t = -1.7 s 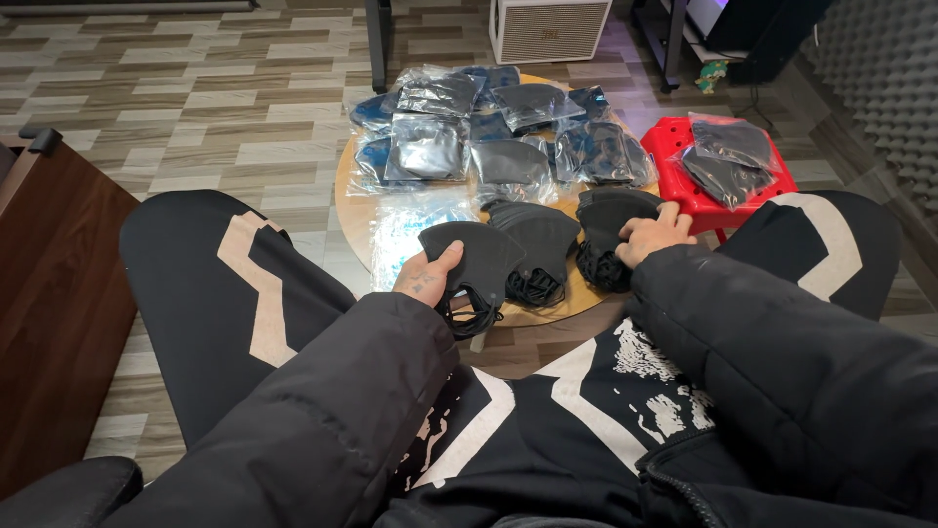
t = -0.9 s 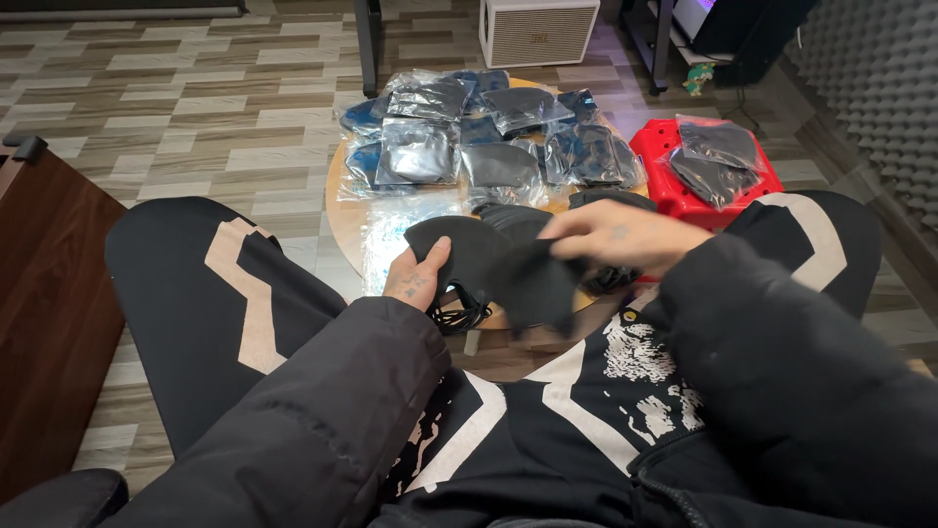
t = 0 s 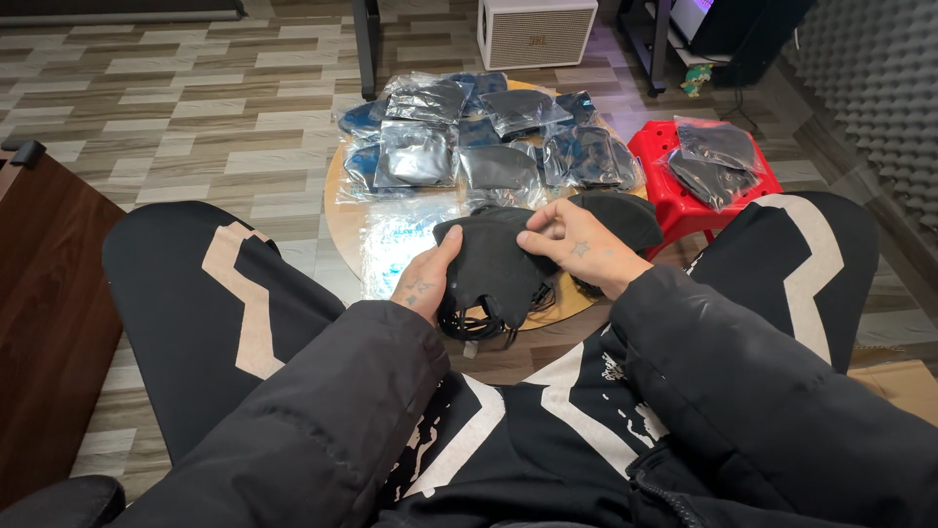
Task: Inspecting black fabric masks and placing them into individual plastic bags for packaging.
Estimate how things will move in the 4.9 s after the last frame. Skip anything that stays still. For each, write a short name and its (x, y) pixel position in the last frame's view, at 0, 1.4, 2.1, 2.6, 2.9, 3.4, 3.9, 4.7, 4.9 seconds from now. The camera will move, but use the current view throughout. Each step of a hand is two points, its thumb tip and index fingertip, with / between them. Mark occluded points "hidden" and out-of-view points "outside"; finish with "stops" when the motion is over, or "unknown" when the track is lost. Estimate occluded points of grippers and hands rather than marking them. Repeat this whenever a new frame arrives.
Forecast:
stack of black fabric masks: (472, 282) (481, 277) (462, 273) (465, 274) (462, 270) (467, 282) (481, 277) (481, 266) (485, 266)
black fabric mask: (495, 261) (488, 261) (463, 261) (467, 262) (464, 259) hidden hidden hidden hidden
black fabric mask: (621, 217) (621, 217) (621, 217) (608, 223) (612, 216) (478, 262) (489, 262) stops
left hand: (468, 221)/(464, 242) (487, 239)/(479, 250) (449, 246)/(431, 252) (458, 246)/(442, 253) (446, 246)/(433, 250) (467, 236)/(453, 235) (471, 220)/(461, 235) (431, 209)/(456, 202) (472, 222)/(474, 244)
right hand: (521, 240)/(529, 230) (503, 227)/(503, 234) (610, 255)/(618, 243) (647, 220)/(650, 204) (641, 192)/(642, 181) (500, 236)/(503, 221) (502, 237)/(511, 224) (503, 222)/(497, 249) (499, 223)/(498, 237)

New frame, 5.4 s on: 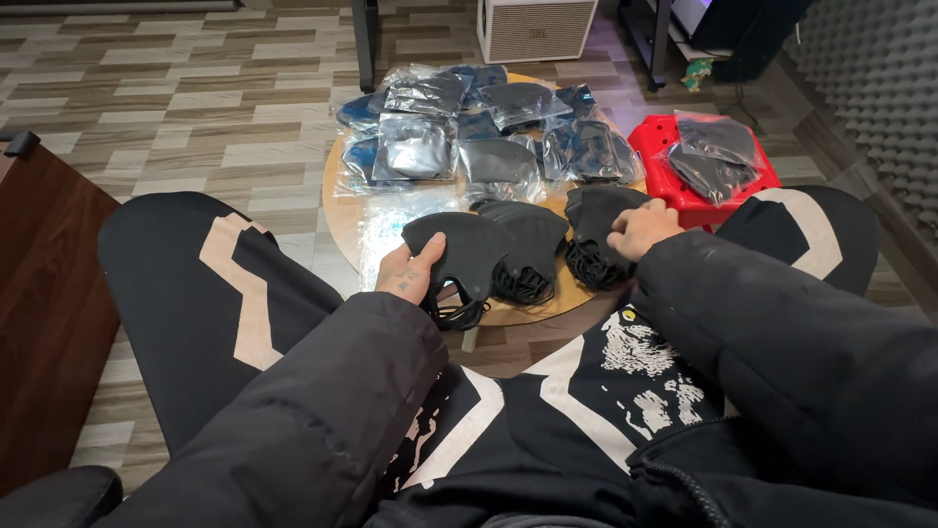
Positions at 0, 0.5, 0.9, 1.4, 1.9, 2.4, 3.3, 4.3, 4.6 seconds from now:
stack of black fabric masks: (460, 258) (464, 263) (465, 265) (461, 257) (467, 269) (484, 265) (488, 260) (533, 253) (531, 256)
black fabric mask: (604, 213) (604, 213) (605, 213) (576, 236) (494, 255) (497, 253) (493, 249) hidden hidden
left hand: (458, 234)/(437, 239) (459, 235)/(441, 239) (451, 238)/(433, 243) (456, 231)/(444, 236) (479, 227)/(464, 231) (467, 218)/(467, 230) (441, 204)/(475, 203) (447, 230)/(425, 229) (465, 273)/(431, 255)
right hand: (611, 237)/(615, 226) (619, 227)/(629, 220) (642, 204)/(641, 190) (561, 208)/(550, 206) (503, 236)/(514, 229) (502, 221)/(507, 236) (497, 216)/(501, 246) (542, 223)/(551, 225) (539, 226)/(547, 226)

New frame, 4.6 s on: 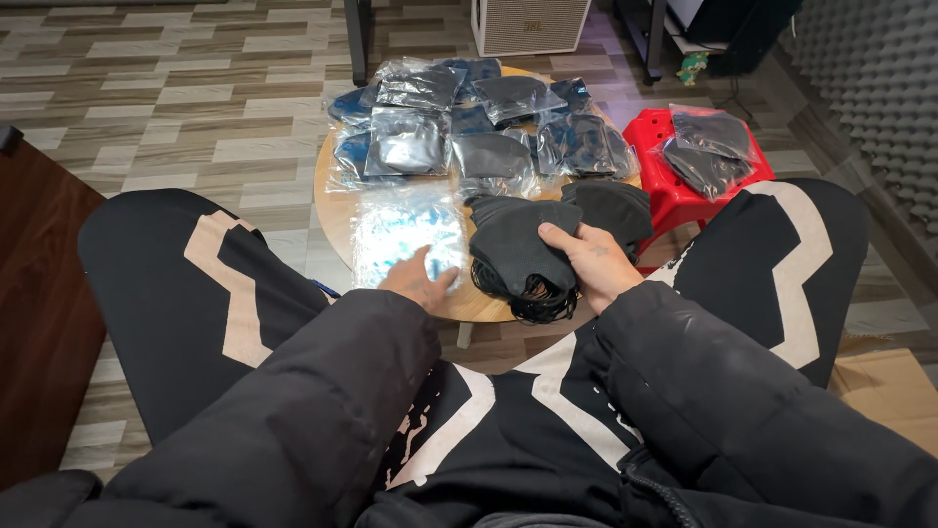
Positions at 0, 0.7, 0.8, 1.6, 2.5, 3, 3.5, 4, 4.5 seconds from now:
stack of black fabric masks: (525, 252) (527, 253) (527, 253) (525, 257) (527, 256) (518, 266) (540, 181) (528, 167) (514, 210)
clear plastic bag: (409, 238) (409, 238) (409, 238) (408, 235) (412, 238) (419, 234) (441, 221) (467, 207) (482, 210)
left hand: (458, 270)/(425, 251) (409, 256)/(385, 247) (405, 256)/(382, 245) (403, 278)/(402, 255) (423, 237)/(404, 224) (417, 207)/(415, 204) (443, 210)/(425, 202) (467, 207)/(454, 205) (486, 213)/(475, 203)
right hand: (532, 222)/(541, 222) (532, 226)/(543, 226) (533, 227)/(544, 227) (530, 230)/(540, 230) (532, 229)/(543, 229) (513, 242)/(519, 231) (536, 153)/(538, 139) (523, 154)/(515, 145) (507, 208)/(502, 185)

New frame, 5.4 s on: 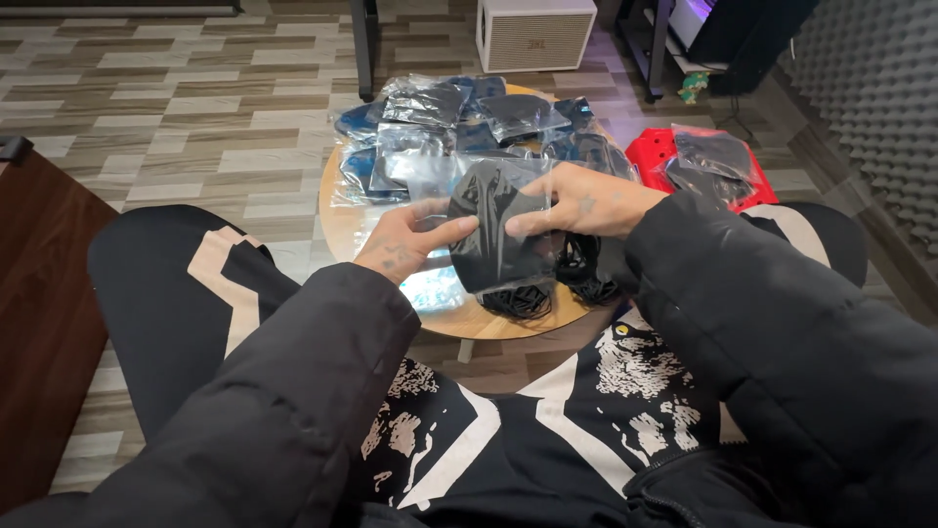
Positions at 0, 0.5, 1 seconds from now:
stack of black fabric masks: (500, 224) (488, 223) (471, 187)
clear plastic bag: (491, 220) (488, 219) (468, 175)
left hand: (482, 225)/(468, 207) (494, 219)/(475, 210) (438, 169)/(441, 180)
right hand: (499, 237)/(508, 242) (513, 224)/(516, 238) (505, 242)/(492, 250)

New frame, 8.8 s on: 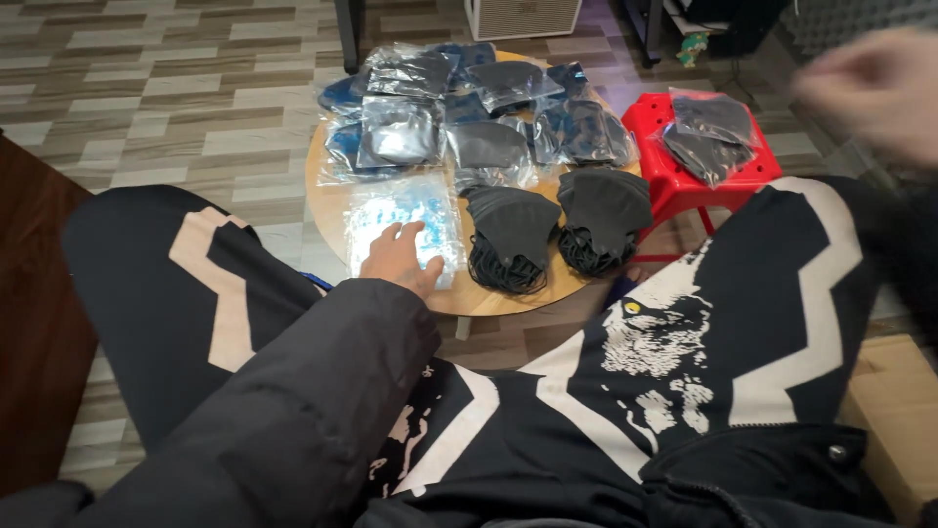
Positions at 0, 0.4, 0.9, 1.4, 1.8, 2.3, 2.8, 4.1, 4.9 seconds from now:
black fabric mask: (604, 202) (604, 202) (598, 192) (611, 165) (474, 237) (448, 250) (448, 254) (449, 249) (457, 259)
black fabric mask: hidden hidden hidden hidden (600, 188) (600, 188) (600, 188) (609, 181) (478, 244)
left hand: (436, 257)/(420, 225) (444, 250)/(434, 236) (447, 257)/(442, 247) (462, 238)/(453, 225) (471, 211)/(465, 221) (435, 232)/(423, 239) (436, 235)/(427, 243) (436, 226)/(426, 236) (440, 193)/(447, 221)
right hand: (751, 93)/(752, 98) (608, 214)/(626, 180) (632, 204)/(647, 184) (647, 145)/(637, 137) (511, 217)/(499, 213) (600, 235)/(604, 216) (614, 217)/(626, 210) (663, 157)/(653, 148) (504, 218)/(511, 217)

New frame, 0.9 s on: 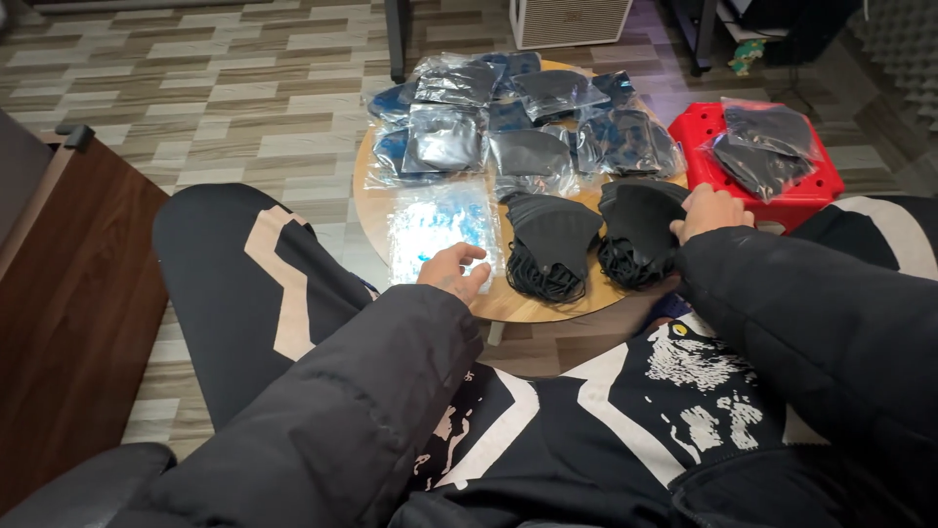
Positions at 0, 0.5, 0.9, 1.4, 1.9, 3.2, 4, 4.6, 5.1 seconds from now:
black fabric mask: (643, 213) (662, 187) (524, 251) (491, 261) (491, 264) (493, 259) (506, 270) (526, 259) (525, 265)
black fabric mask: hidden hidden (647, 208) (647, 208) (647, 208) (657, 202) (524, 257) (530, 249) (529, 258)
left hand: (487, 266)/(482, 256) (506, 250)/(496, 236) (520, 224)/(510, 234) (478, 242)/(465, 247) (479, 245)/(468, 252) (481, 236)/(468, 245) (492, 205)/(492, 232) (477, 203)/(495, 196) (506, 206)/(520, 215)
right hand: (677, 227)/(694, 207) (700, 168)/(689, 159) (558, 232)/(544, 227) (641, 255)/(646, 236) (658, 238)/(670, 232) (715, 181)/(704, 171) (549, 232)/(555, 232) (552, 228)/(543, 244) (543, 227)/(535, 242)

